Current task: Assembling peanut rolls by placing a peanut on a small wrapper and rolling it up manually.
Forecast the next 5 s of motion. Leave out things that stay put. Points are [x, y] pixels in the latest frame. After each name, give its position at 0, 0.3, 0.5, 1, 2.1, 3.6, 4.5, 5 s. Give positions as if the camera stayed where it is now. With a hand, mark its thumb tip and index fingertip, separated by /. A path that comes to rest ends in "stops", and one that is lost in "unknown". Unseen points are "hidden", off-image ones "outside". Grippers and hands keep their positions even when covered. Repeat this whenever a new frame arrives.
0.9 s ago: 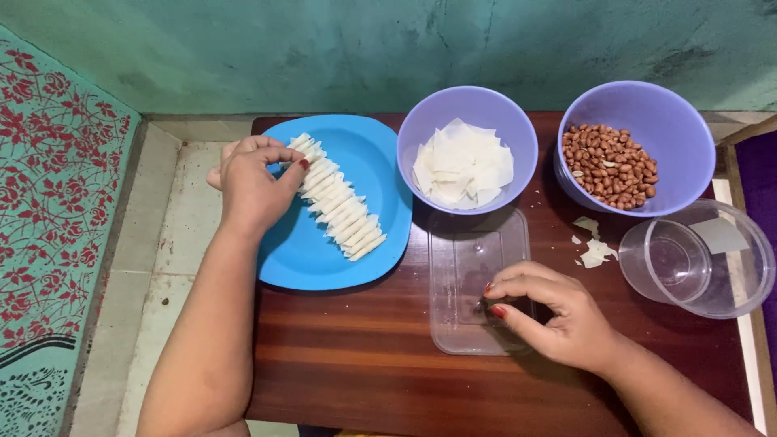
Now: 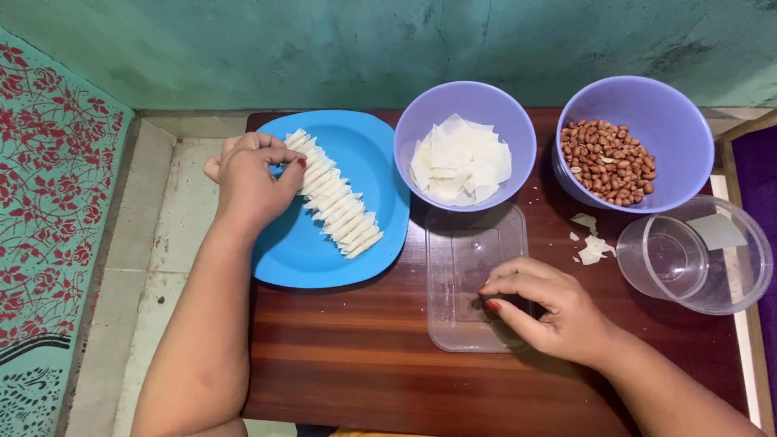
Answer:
thin white square wrapper: hidden hidden hidden hidden [461, 140] [483, 139] [483, 118] [462, 123]
left hand: [296, 162]/[305, 166] [293, 158]/[301, 159] [295, 162]/[305, 164] [333, 160]/[336, 148] [443, 128]/[454, 124] [454, 140]/[475, 124] [456, 138]/[505, 121] [440, 138]/[473, 114]

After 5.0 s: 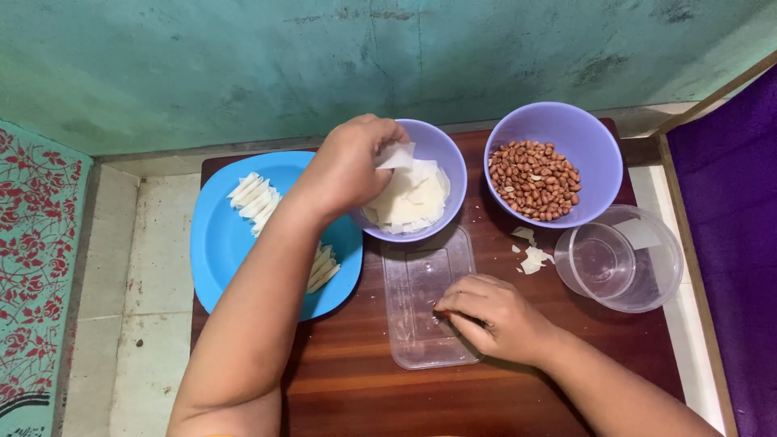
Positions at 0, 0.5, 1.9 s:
thin white square wrapper: [396, 155] [400, 149] [417, 174]
left hand: [377, 171]/[405, 146] [397, 193]/[395, 186] [407, 161]/[409, 172]

